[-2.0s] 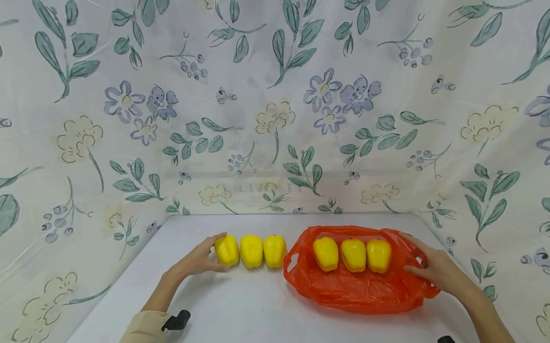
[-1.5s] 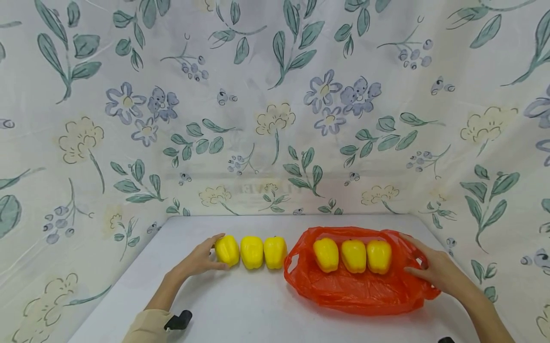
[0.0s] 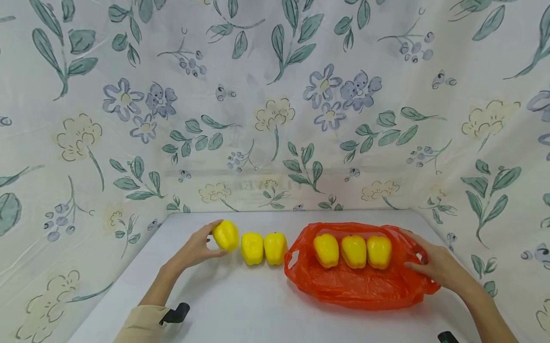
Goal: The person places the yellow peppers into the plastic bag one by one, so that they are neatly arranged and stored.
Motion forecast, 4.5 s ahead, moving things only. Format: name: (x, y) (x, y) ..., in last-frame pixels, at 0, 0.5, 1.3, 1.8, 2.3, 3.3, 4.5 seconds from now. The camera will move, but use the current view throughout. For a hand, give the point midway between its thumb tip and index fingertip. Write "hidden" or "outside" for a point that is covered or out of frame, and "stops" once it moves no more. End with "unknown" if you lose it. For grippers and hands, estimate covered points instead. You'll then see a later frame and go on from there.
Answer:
yellow pepper: (226, 235) (243, 231) (288, 231) (326, 244) (350, 253) (379, 258) (389, 280)
left hand: (220, 236) (237, 233) (282, 232) (320, 242) (344, 252) (373, 258) (382, 278)

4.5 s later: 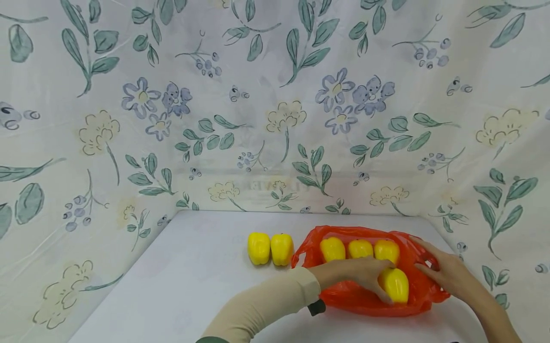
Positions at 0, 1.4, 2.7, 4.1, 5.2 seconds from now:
yellow pepper: (259, 248) (259, 248) (259, 248) (261, 247) (256, 232)
left hand: (389, 284) (352, 275) (259, 242) (256, 248) (252, 233)

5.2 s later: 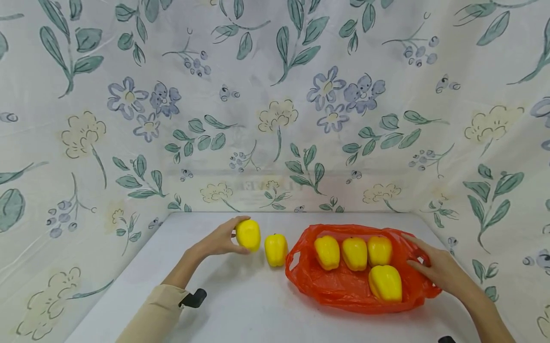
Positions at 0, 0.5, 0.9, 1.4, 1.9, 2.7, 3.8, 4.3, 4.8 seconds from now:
yellow pepper: (248, 234) (262, 226) (280, 227) (307, 232) (327, 248) (352, 271) (359, 277) stops
left hand: (245, 235) (259, 227) (277, 228) (304, 233) (325, 249) (348, 269) (355, 274) stops

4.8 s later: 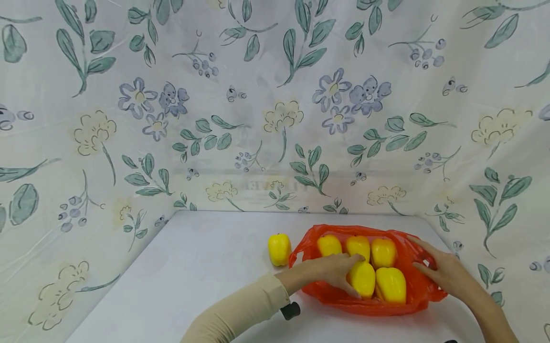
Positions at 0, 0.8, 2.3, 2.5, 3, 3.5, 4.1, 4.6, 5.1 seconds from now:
yellow pepper: (279, 250) (279, 250) (279, 250) (279, 250) (279, 248) (279, 247) (279, 247) (276, 245) (273, 237)
left hand: (358, 278) (353, 268) (273, 245) (273, 246) (274, 249) (274, 249) (273, 247) (271, 246) (268, 239)

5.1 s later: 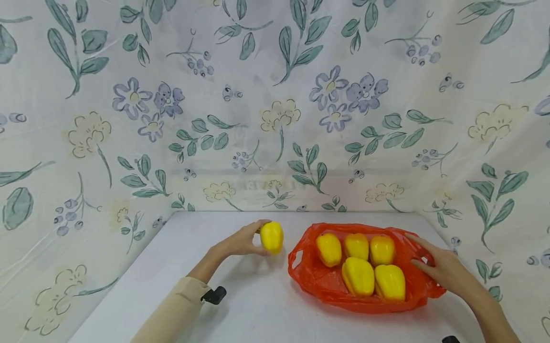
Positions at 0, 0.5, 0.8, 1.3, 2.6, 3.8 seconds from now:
yellow pepper: (272, 237) (285, 234) (297, 235) (310, 247) (327, 269) (328, 271)
left hand: (267, 238) (279, 236) (291, 237) (304, 247) (319, 267) (320, 271)

